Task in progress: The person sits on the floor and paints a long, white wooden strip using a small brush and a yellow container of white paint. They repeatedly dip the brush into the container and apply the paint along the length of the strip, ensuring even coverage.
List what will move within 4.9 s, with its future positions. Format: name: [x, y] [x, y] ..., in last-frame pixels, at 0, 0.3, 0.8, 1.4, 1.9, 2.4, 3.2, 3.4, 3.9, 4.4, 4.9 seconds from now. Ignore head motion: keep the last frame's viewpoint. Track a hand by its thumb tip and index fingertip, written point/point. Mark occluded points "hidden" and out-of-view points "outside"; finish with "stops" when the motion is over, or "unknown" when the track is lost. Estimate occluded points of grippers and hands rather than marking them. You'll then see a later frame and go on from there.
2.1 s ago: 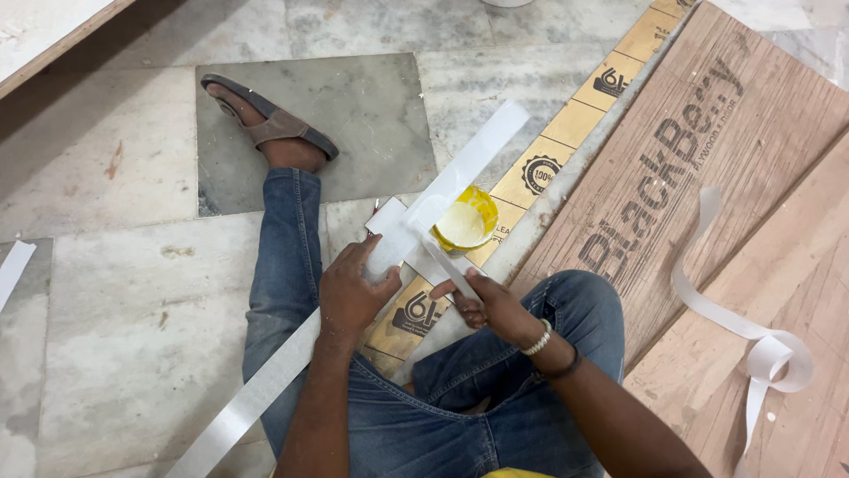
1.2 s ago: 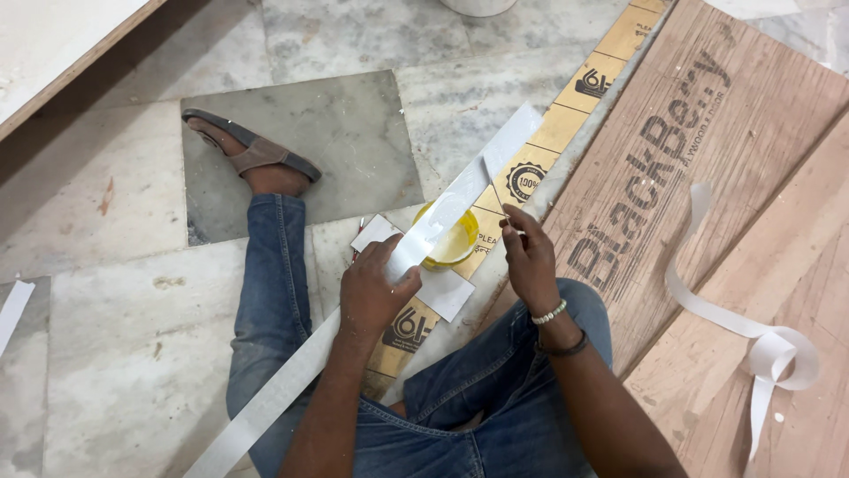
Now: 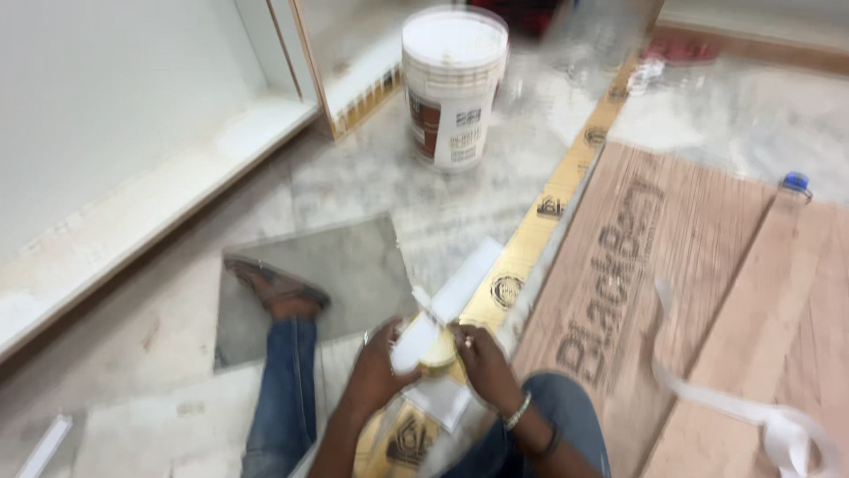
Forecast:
long white strip: [418, 339] [439, 313] [439, 316] [391, 379] [393, 379] [390, 385] [383, 394] [387, 391] [387, 381] [360, 395] [381, 390]
small flat spreader brush: [439, 316] [440, 352] [424, 328] [448, 332] [484, 311] [428, 337] [411, 354] [428, 363] [415, 353] [416, 334] [430, 398]
left hand: [423, 373]/[398, 318] [423, 363]/[402, 305] [425, 364]/[396, 325] [409, 398]/[386, 360] [408, 397]/[387, 361] [409, 400]/[389, 360] [410, 397]/[388, 358] [419, 405]/[392, 358] [405, 394]/[385, 345] [372, 424]/[350, 383] [407, 401]/[386, 360]
right hand: [462, 343]/[461, 328] [441, 352]/[444, 334] [439, 361]/[433, 357] [457, 368]/[459, 346] [497, 343]/[492, 321] [452, 367]/[445, 346] [437, 393]/[429, 370] [437, 399]/[437, 374] [429, 392]/[423, 371] [429, 375]/[424, 350] [444, 432]/[440, 407]

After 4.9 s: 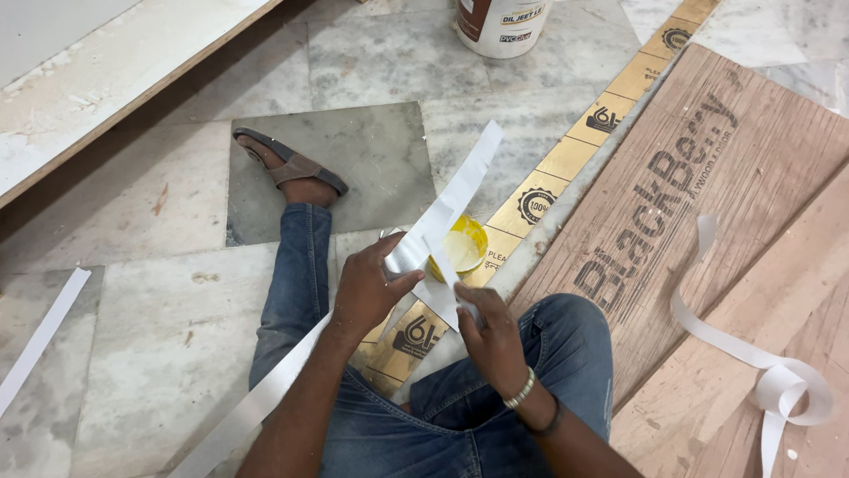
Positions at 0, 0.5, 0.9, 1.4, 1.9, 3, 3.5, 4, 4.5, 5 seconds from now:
long white strip: [398, 260] [401, 259] [405, 263] [408, 256] [412, 255] [444, 175] [448, 57] [436, 85] [434, 71] [440, 78]
small flat spreader brush: [448, 276] [471, 219] [453, 259] [432, 234] [454, 254] [497, 92] outside [506, 45] [506, 94] [467, 132]
left hand: [424, 275]/[406, 232] [426, 275]/[412, 232] [428, 276]/[412, 233] [432, 276]/[412, 232] [432, 280]/[415, 238] [394, 269]/[374, 231] [426, 136]/[405, 116] [423, 139]/[406, 121] [423, 130]/[402, 113] [444, 106]/[422, 91]
right hand: [458, 310]/[458, 286] [487, 250]/[482, 229] [459, 299]/[461, 278] [451, 280]/[449, 256] [459, 295]/[459, 273] [527, 127]/[523, 104] [489, 28]/[485, 10] [506, 63]/[506, 42] [514, 117]/[514, 94] [436, 147]/[432, 144]

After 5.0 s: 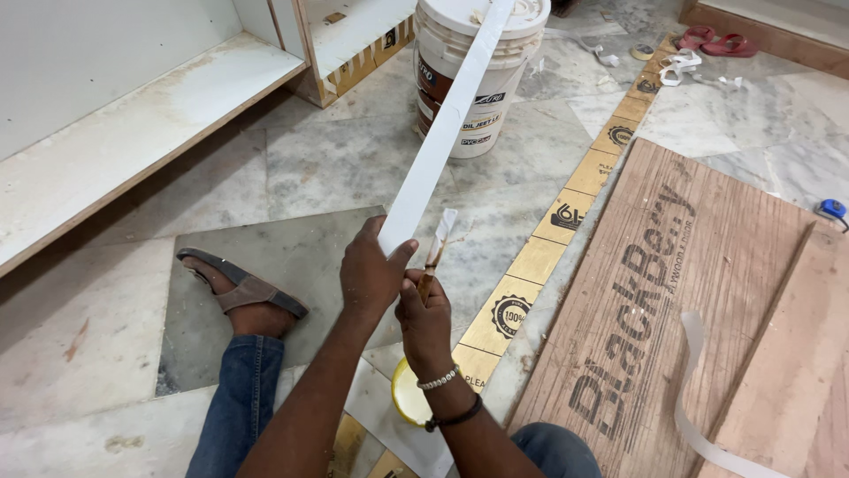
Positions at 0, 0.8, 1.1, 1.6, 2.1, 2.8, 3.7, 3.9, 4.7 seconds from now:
long white strip: [407, 212] [397, 201] [371, 245] [342, 258] [318, 278] [296, 325] hidden hidden [317, 232]
small flat spreader brush: [436, 250] [424, 175] [430, 170] [423, 158] [452, 188] [459, 364] [448, 388] stops
left hand: [414, 242]/[388, 224] [406, 236]/[373, 212] [345, 345]/[312, 315] [320, 335]/[287, 314] [317, 329]/[284, 309] [321, 328]/[283, 307] unknown
right hand: [407, 281]/[402, 276] [409, 209]/[404, 210] [411, 206]/[407, 208] [402, 192]/[399, 191] [448, 230]/[430, 230] [462, 370]/[458, 366] outside/[687, 473] [654, 473]/[671, 446] [474, 438]/[484, 396]

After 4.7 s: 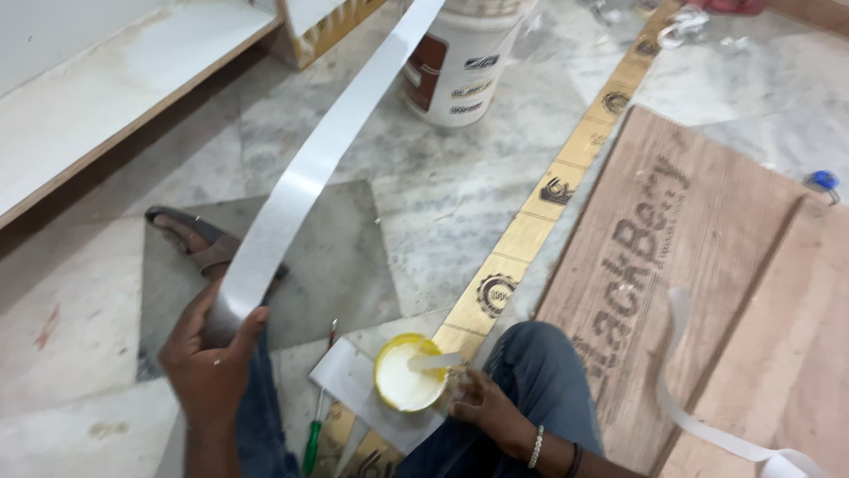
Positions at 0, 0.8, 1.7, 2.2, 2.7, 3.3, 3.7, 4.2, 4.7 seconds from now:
long white strip: [285, 212] [298, 281] hidden hidden [197, 424] [374, 235] [386, 233] [338, 309] [333, 319]
small flat spreader brush: [435, 361] [435, 361] [435, 361] [435, 361] [435, 361] [435, 361] [435, 361] [435, 361] [437, 289]
left hand: [265, 309]/[226, 280] [247, 423]/[196, 391] outside outside [254, 443]/[189, 430] [322, 396]/[257, 369] [361, 428]/[303, 371] [386, 271]/[351, 233] [391, 271]/[353, 237]
right hand: [453, 410]/[467, 368] [438, 329]/[437, 322] unknown

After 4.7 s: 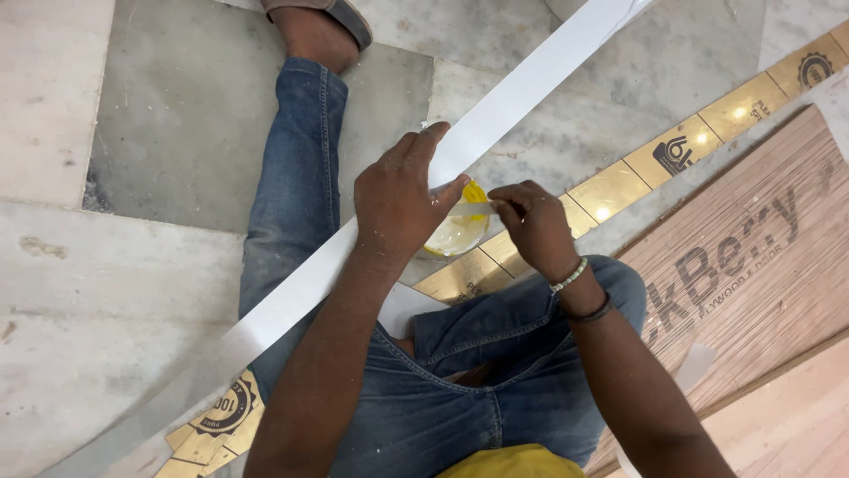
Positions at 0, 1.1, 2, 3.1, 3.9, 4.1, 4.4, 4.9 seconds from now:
long white strip: [385, 210] [361, 202] [356, 201] [374, 180] [419, 150] stops
small flat spreader brush: [478, 208] [479, 236] [488, 238] [484, 240] [584, 7] [565, 31] [545, 80] [583, 68]
left hand: [467, 182]/[441, 125] [435, 166]/[409, 107] [440, 159]/[411, 105] [439, 158]/[415, 106] [448, 160]/[423, 110] stops
right hand: [493, 208]/[491, 198] [501, 266]/[495, 265] [508, 262]/[476, 275] [505, 261]/[476, 270] [576, 79]/[567, 61] [553, 96]/[563, 81] [537, 130]/[547, 115] [574, 143]/[565, 124]

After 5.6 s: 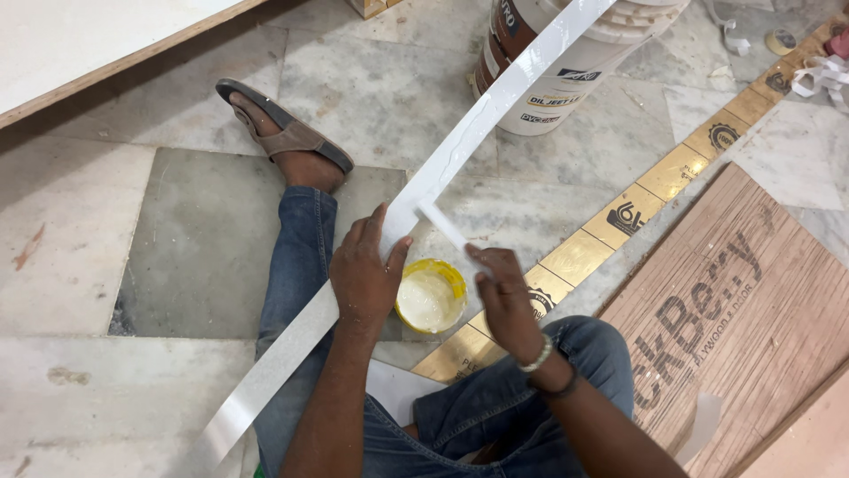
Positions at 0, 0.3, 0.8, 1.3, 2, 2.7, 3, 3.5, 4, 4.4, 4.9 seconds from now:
long white strip: [382, 236] [395, 231] [395, 226] [400, 222] [405, 212] [401, 219] [400, 219] [402, 223] [421, 193] [418, 189] [398, 208]
small flat spreader brush: [451, 232] [538, 113] [465, 127] [520, 132] [526, 92] [482, 196] [499, 138] [434, 225] [477, 169] [519, 112] [473, 153]
left hand: [409, 242]/[380, 207] [411, 243]/[383, 207] [414, 240]/[387, 205] [414, 236]/[389, 200] [417, 233]/[388, 197] [419, 232]/[391, 198] [419, 233]/[390, 199] [421, 244]/[382, 194] [441, 200]/[402, 145] [441, 211]/[399, 151] [392, 249]/[360, 224]
right hand: [483, 269]/[474, 243] [542, 163]/[543, 134] [489, 181]/[483, 154] [540, 181]/[538, 158] [549, 131]/[543, 114] [500, 246]/[499, 224] [512, 181]/[510, 161] [445, 268]/[447, 242] [445, 209]/[441, 198] [469, 158]/[467, 167] [478, 200]/[488, 168]

